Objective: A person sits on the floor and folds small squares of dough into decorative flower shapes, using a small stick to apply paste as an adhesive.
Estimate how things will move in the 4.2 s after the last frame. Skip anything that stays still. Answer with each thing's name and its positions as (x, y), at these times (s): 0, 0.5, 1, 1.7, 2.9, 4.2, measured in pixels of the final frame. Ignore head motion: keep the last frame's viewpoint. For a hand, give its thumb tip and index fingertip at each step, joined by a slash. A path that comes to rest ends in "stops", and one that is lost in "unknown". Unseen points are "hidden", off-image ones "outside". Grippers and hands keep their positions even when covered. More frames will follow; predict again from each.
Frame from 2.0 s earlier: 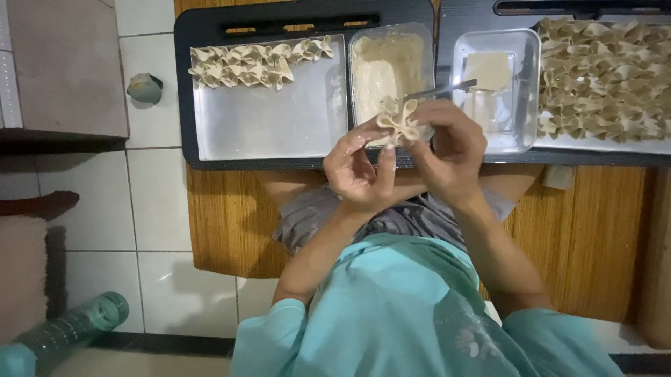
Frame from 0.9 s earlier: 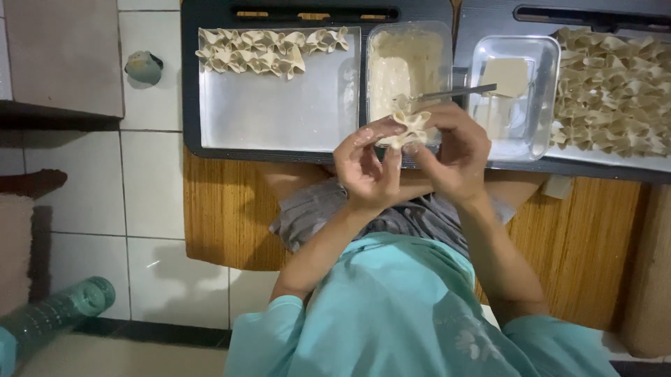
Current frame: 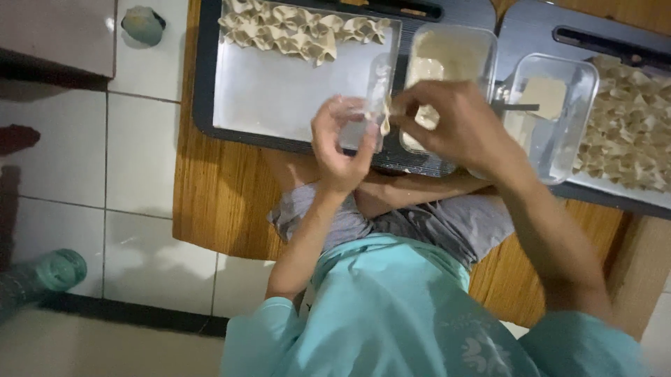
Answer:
folded dough flower: (384, 112) (354, 42) (353, 54) stops
folded dough flower: (323, 48) (324, 44) (326, 39) (392, 101) (400, 165) (359, 128)
left hand: (376, 121)/(341, 96) (332, 59)/(321, 16) (323, 53)/(320, 36) (360, 135)/(361, 96) (389, 164)/(387, 160) (346, 128)/(347, 127)
right hand: (401, 118)/(398, 113) (368, 37)/(365, 34) (365, 39)/(364, 26) (392, 107)/(394, 93) (410, 155)/(402, 160) (368, 127)/(358, 125)

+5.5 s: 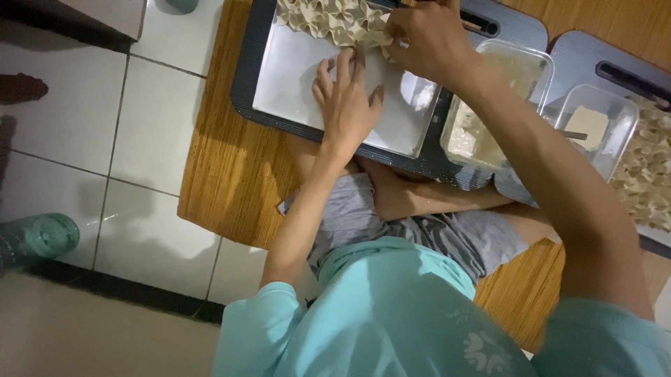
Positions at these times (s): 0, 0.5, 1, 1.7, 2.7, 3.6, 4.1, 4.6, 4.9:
folded dough flower: hidden hidden hidden (402, 55) (395, 51) (388, 51) stops
square dough wrapper: (586, 127) (586, 127) (586, 127) (586, 127) (586, 127) (586, 127) (581, 138) (583, 142) (658, 139)
left hand: (381, 88)/(362, 48) (379, 86)/(356, 47) (380, 87)/(356, 49) (386, 89)/(373, 72) (381, 89)/(369, 64) (433, 126)/(442, 107) (448, 151)/(457, 135) (435, 160)/(438, 144) (423, 156)/(428, 140)
right hand: (393, 44)/(392, 31) (395, 44)/(391, 42) (401, 45)/(400, 38) (420, 50)/(414, 46) (415, 45)/(416, 28) (594, 171)/(617, 153) (589, 160)/(607, 141) (597, 159)/(607, 150) outside

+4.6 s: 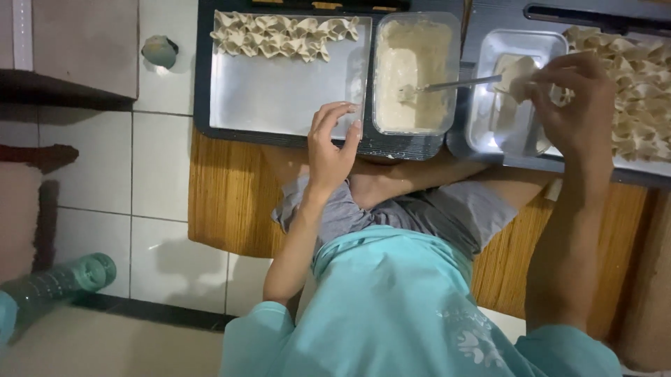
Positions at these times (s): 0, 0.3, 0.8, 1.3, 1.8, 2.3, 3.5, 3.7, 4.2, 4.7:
folded dough flower: (315, 48) (315, 48) (315, 48) (315, 48) (315, 48) (308, 44) (339, 52) (330, 43) (326, 38) hidden
folded dough flower: (295, 47) (295, 47) (295, 47) (295, 47) (295, 47) (295, 47) (295, 47) (295, 47) (295, 47) (292, 31)
square dough wrapper: (516, 76) (581, 51) (355, 134) (322, 108) (321, 104) stops
left hand: (357, 126)/(356, 110) (348, 125)/(347, 109) (337, 118)/(359, 91) (316, 111)/(313, 81) (321, 96)/(316, 77) (310, 86)/(292, 63) (309, 89)/(303, 74) (309, 70)/(301, 46) (308, 74)/(300, 50) (308, 71)/(302, 69)
right hand: (529, 88)/(533, 75) (601, 58)/(627, 34) (375, 165)/(367, 148) (416, 98)/(413, 93) (337, 23)/(320, 18) (322, 46)/(318, 39) (350, 45)/(340, 35) (339, 34)/(331, 29) (340, 37)/(325, 20) (310, 31)/(312, 20)

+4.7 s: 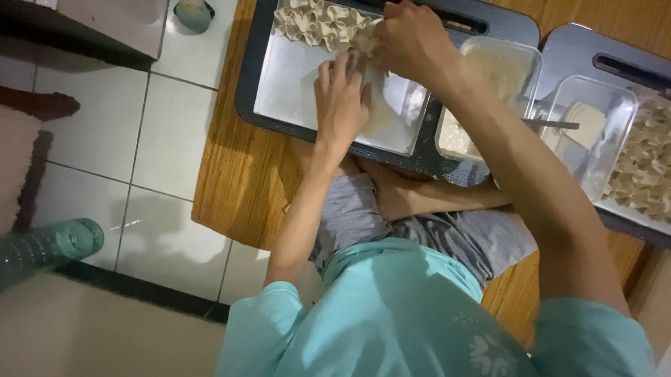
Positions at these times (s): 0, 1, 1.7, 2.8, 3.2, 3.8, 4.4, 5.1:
metal fork: (543, 124) (543, 124) (543, 124) (543, 124) (543, 124) (543, 124) (561, 148) (569, 161)
left hand: (369, 85)/(361, 81) (357, 86)/(341, 56) (357, 81)/(342, 57) (373, 86)/(368, 59) (378, 91)/(370, 73) (389, 110)/(371, 87) (378, 125)/(370, 101) (382, 117)/(378, 103)
right hand: (383, 47)/(387, 36) (380, 47)/(379, 44) (404, 49)/(401, 33) (408, 45)/(404, 41) (408, 45)/(406, 39) (471, 54)/(467, 39) (553, 146)/(557, 125) (536, 138)/(522, 133)

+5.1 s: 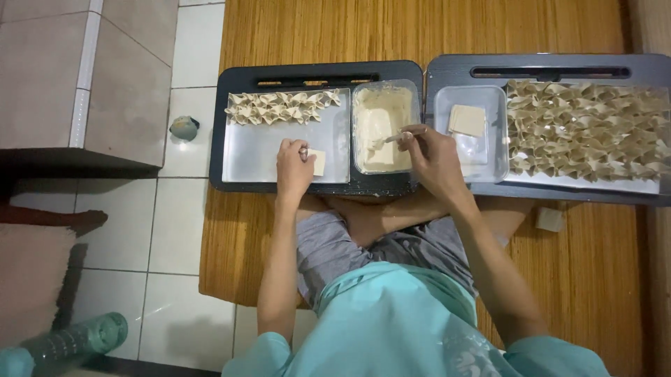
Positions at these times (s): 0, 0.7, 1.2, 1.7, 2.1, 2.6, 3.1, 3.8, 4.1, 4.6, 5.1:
square dough wrapper: (313, 162) (334, 162) (355, 155) (365, 143) (368, 146) (369, 149) (370, 145) (367, 144) (369, 144) (356, 142) (372, 153)
metal fork: (398, 137) (408, 132) (450, 118) (432, 125) (415, 139) (441, 127) (420, 149) (443, 142) (451, 131) (400, 140) (394, 140)
left hand: (313, 158)/(308, 148) (329, 158)/(322, 139) (348, 151)/(344, 131) (349, 146)/(355, 118) (352, 148)/(356, 117) (356, 148)/(357, 118) (354, 147)/(354, 113) (356, 148)/(352, 113) (356, 148)/(350, 113) (328, 144)/(337, 115) (351, 164)/(351, 127)
right hand: (407, 133)/(401, 134) (436, 128)/(424, 128) (501, 119)/(486, 119) (494, 132)/(488, 132) (468, 145)/(464, 140) (500, 137)/(499, 132) (471, 167)/(469, 163) (496, 155)/(493, 150) (512, 147)/(509, 140) (422, 155)/(421, 150) (390, 173)/(395, 162)

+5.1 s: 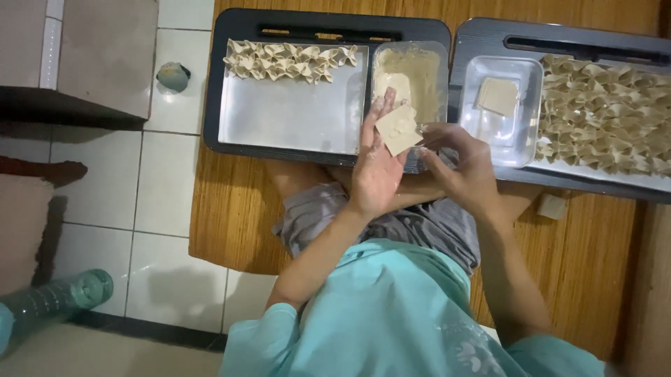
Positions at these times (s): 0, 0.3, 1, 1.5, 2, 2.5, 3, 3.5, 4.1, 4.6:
square dough wrapper: (398, 129) (406, 133) (407, 141) (406, 136) (417, 136) (415, 135) (412, 136) (429, 154) (426, 157) (416, 139)
left hand: (375, 139)/(376, 96) (393, 149)/(388, 107) (408, 164)/(387, 117) (412, 153)/(385, 123) (415, 149)/(388, 113) (419, 143)/(389, 112) (412, 140)/(387, 114) (430, 160)/(423, 150) (423, 153)/(428, 150) (417, 151)/(414, 126)
right hand: (415, 153)/(421, 140) (426, 130)/(435, 120) (424, 130)/(430, 118) (413, 165)/(429, 134) (427, 143)/(441, 135) (423, 138)/(438, 135) (434, 140)/(449, 127) (434, 166)/(440, 152) (414, 173)/(430, 153) (429, 140)/(429, 125)

